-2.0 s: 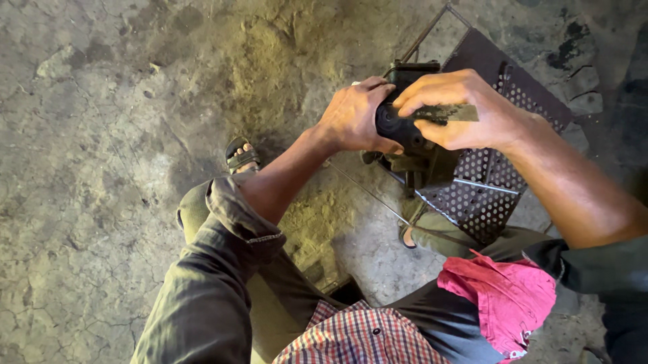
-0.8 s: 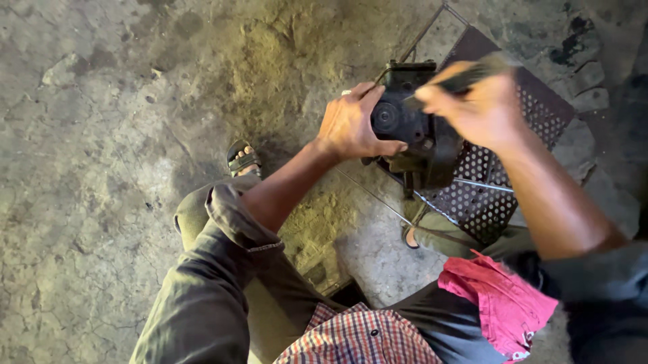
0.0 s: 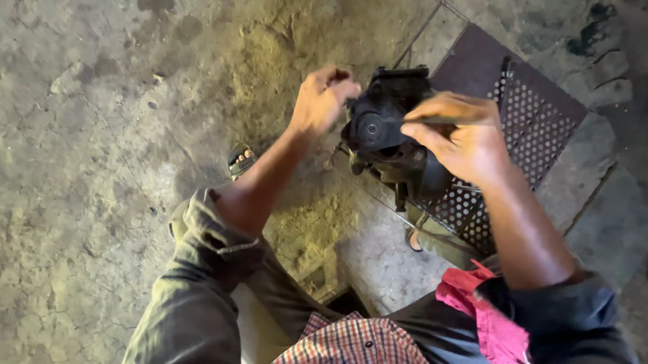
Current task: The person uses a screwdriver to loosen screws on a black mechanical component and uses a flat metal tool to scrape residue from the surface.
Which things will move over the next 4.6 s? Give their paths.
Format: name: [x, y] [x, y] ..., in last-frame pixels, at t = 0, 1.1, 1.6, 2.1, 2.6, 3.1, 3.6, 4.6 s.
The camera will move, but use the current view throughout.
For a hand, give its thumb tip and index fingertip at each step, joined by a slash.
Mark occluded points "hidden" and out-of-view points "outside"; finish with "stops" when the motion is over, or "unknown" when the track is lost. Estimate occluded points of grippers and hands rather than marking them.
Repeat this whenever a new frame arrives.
flat metal scraper: [446, 120] [391, 125] [388, 117] [390, 115] [389, 97] [388, 119] [388, 90] [391, 71]
black cover plate of mechanical component: [377, 127] [365, 122] [368, 126] [368, 126] [366, 126] [367, 125] [366, 124] [362, 134]
left hand: [360, 83]/[353, 78] [371, 80]/[363, 76] [372, 81]/[365, 79] [371, 82]/[364, 79] [371, 79]/[364, 78] [371, 80]/[365, 78] [366, 78]/[360, 79] [369, 185]/[378, 173]
right hand: [409, 126]/[415, 117] [385, 135]/[366, 123] [385, 128]/[371, 115] [381, 129]/[374, 117] [381, 123]/[398, 113] [378, 132]/[373, 121] [377, 118]/[391, 108] [379, 103]/[413, 100]

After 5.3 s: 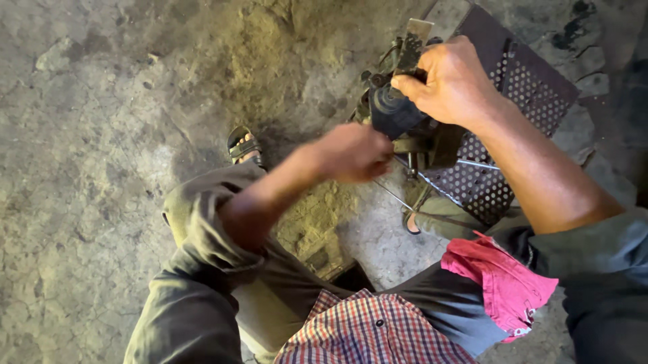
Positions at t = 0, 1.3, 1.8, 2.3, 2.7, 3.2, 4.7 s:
flat metal scraper: [410, 51] [383, 63] [385, 60] [383, 64] [383, 75] [387, 70] [379, 72]
left hand: [373, 160]/[368, 154] [395, 129]/[365, 82] [371, 62]/[382, 28] [358, 55]/[343, 62] [357, 78]/[356, 67] [360, 125]/[359, 97] [364, 132]/[389, 51]
right hand: [396, 83]/[424, 78] [393, 84]/[416, 78] [393, 87]/[418, 78] [392, 86]/[416, 78] [393, 92]/[411, 79] [390, 92]/[414, 78] [385, 95]/[407, 81]

